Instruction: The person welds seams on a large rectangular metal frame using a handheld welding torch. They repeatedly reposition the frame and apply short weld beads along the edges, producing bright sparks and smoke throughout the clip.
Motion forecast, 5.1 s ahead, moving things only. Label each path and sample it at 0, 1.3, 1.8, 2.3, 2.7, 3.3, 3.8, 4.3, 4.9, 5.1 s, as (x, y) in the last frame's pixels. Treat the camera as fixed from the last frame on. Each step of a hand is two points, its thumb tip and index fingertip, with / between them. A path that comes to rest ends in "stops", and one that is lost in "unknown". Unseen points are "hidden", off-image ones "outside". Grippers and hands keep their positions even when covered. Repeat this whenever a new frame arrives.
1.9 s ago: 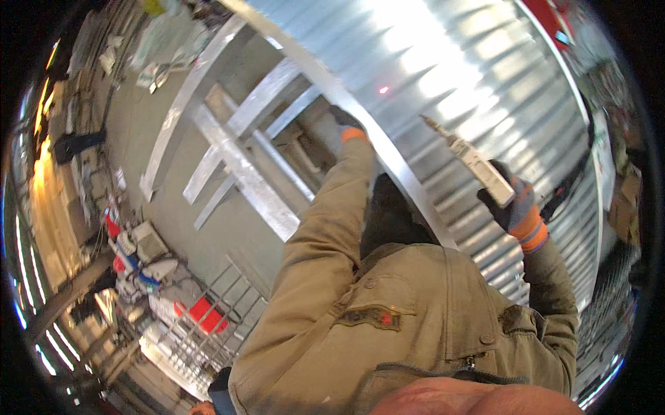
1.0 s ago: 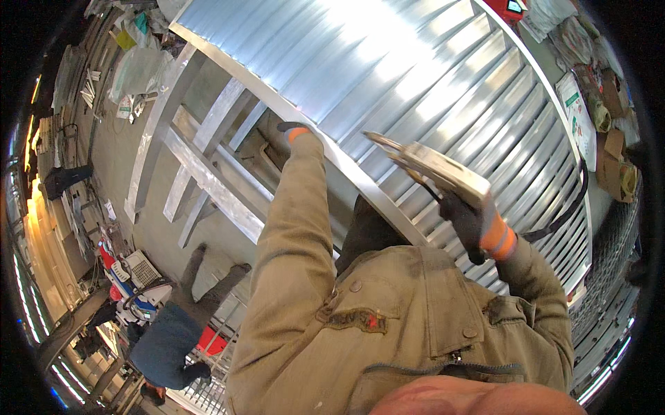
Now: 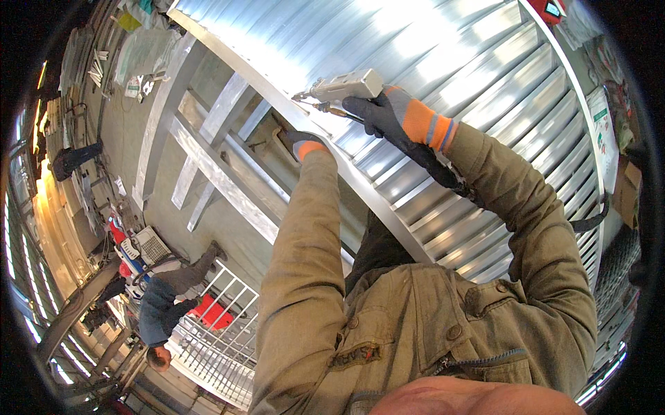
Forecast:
handheld laser welding torch with black cable: (347, 88) (340, 87) (345, 86) (346, 85) (339, 78) (361, 87) (375, 116) stops
left hand: (319, 137)/(309, 130) (322, 131)/(316, 126) (294, 130)/(305, 119) (290, 129)/(302, 116) (293, 126)/(305, 114) stops
right hand: (346, 103)/(353, 114) (330, 104)/(346, 111) (335, 101)/(347, 114) (336, 100)/(348, 116) (330, 101)/(340, 105) (359, 102)/(362, 108) (377, 134)/(373, 130) (372, 136)/(372, 139) (365, 137)/(372, 140) (369, 136)/(367, 134)

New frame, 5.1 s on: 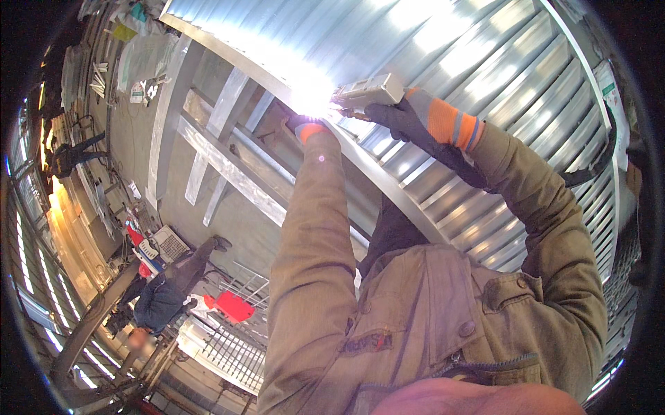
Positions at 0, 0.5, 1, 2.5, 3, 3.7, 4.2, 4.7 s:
right hand: (367, 112)/(367, 111) (368, 113)/(381, 122) (363, 108)/(377, 115) (372, 106)/(377, 110) (373, 106)/(374, 104) (374, 105)/(369, 105) (371, 106)/(377, 113) (371, 107)/(383, 119)

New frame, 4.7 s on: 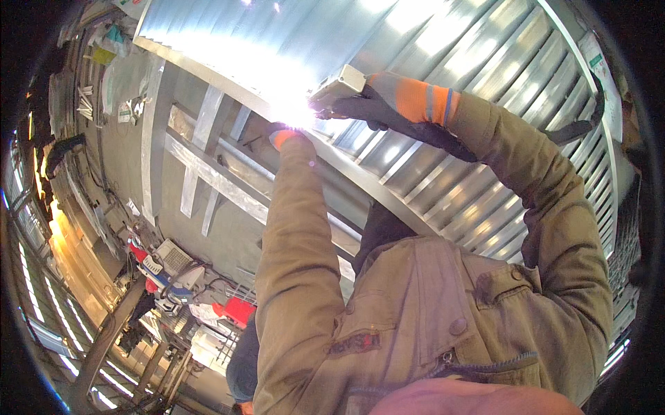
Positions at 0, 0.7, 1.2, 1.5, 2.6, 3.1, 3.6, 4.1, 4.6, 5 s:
handheld laser welding torch with black cable: (338, 88) (325, 79) (373, 101) (377, 121) (394, 176) (411, 195) (498, 251) (490, 206) (352, 218) (329, 248)
left hand: (273, 122)/(280, 115) (295, 130)/(286, 129) (291, 127)/(283, 123) (291, 128)/(282, 123) (293, 107)/(292, 107) (298, 113)/(299, 109) (288, 112)/(287, 108) (460, 227)/(451, 190) (422, 262)/(434, 228) (414, 298)/(423, 259)
right hand: (333, 109)/(351, 118) (321, 100)/(353, 111) (377, 125)/(376, 123) (380, 140)/(380, 137) (413, 197)/(405, 164) (417, 217)/(418, 186) (498, 271)/(512, 253) (492, 235)/(492, 211) (561, 129)/(581, 121) (583, 149)/(594, 147)

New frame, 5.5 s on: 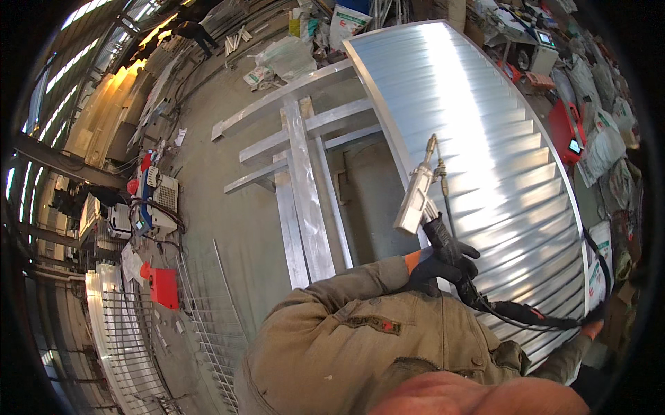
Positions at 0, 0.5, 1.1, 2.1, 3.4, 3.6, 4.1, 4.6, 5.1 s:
handheld laser welding torch with black cable: (418, 199) (500, 253) (474, 212) (470, 147) (438, 145) stops
left hand: (450, 288)/(474, 259) (483, 342)/(506, 328) (476, 284)/(490, 276) (395, 159)/(394, 162) (385, 184)/(382, 180) stops
right hand: (590, 305)/(595, 298) (524, 398)/(529, 398) (530, 304)/(538, 295) (467, 157)/(465, 160) (437, 157)/(437, 156) stops

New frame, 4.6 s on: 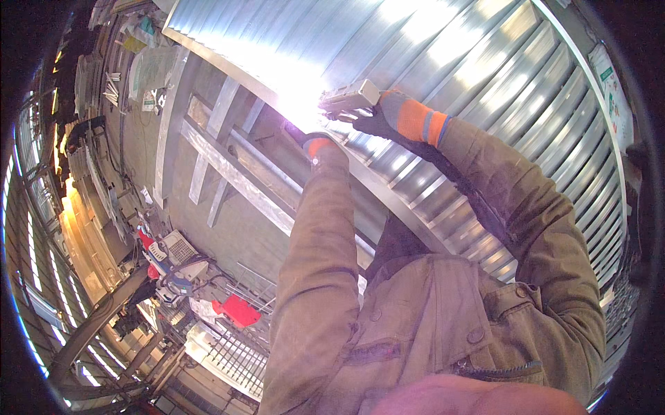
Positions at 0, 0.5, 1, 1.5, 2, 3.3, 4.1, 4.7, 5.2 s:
handheld laser welding torch with black cable: (350, 99) (350, 98) (352, 98) (354, 98) (346, 93) (382, 120) stops
left hand: (329, 150)/(323, 144) (329, 151)/(324, 143) (327, 149)/(321, 140) (325, 143)/(320, 135) (329, 143)/(320, 135) (307, 128)/(315, 122) (332, 139)/(326, 135) (337, 135)/(334, 135) (337, 135)/(333, 135)
right hand: (354, 125)/(358, 107) (358, 125)/(358, 108) (358, 125)/(363, 110) (359, 125)/(364, 111) (346, 121)/(358, 115) (384, 147)/(385, 130) (386, 149)/(384, 132) (393, 150)/(386, 133) (387, 151)/(380, 131)

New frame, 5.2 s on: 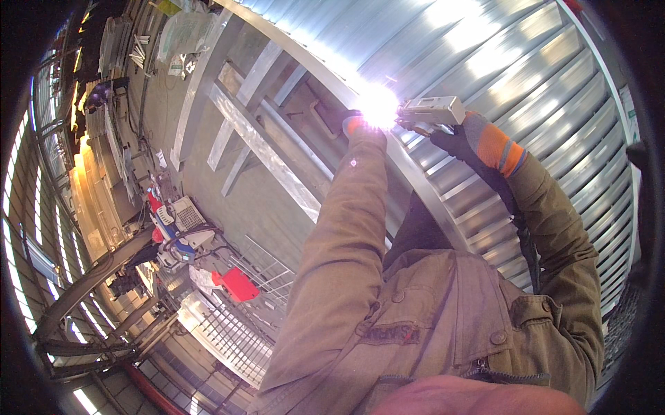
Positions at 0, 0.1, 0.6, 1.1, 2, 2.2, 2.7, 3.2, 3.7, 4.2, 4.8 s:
handheld laser welding torch with black cable: (431, 111) (432, 112) (431, 110) (421, 92) (457, 141) (454, 141) (449, 141) (450, 142) (450, 143) (455, 143) (444, 122)
left hand: (373, 119)/(369, 118) (373, 119)/(368, 118) (361, 120)/(353, 117) (365, 119)/(357, 111) (366, 122)/(357, 116) (370, 123)/(360, 118) (368, 125)/(357, 116) (361, 120)/(350, 112) (362, 122)/(352, 112) (366, 121)/(357, 111) (368, 122)/(361, 112)
right hand: (434, 137)/(428, 117) (434, 136)/(428, 116) (434, 136)/(431, 120) (417, 126)/(428, 123) (458, 167)/(454, 149) (456, 167)/(452, 151) (452, 170)/(448, 148) (452, 168)/(447, 152) (455, 170)/(452, 154) (455, 170)/(452, 153) (443, 152)/(451, 153)

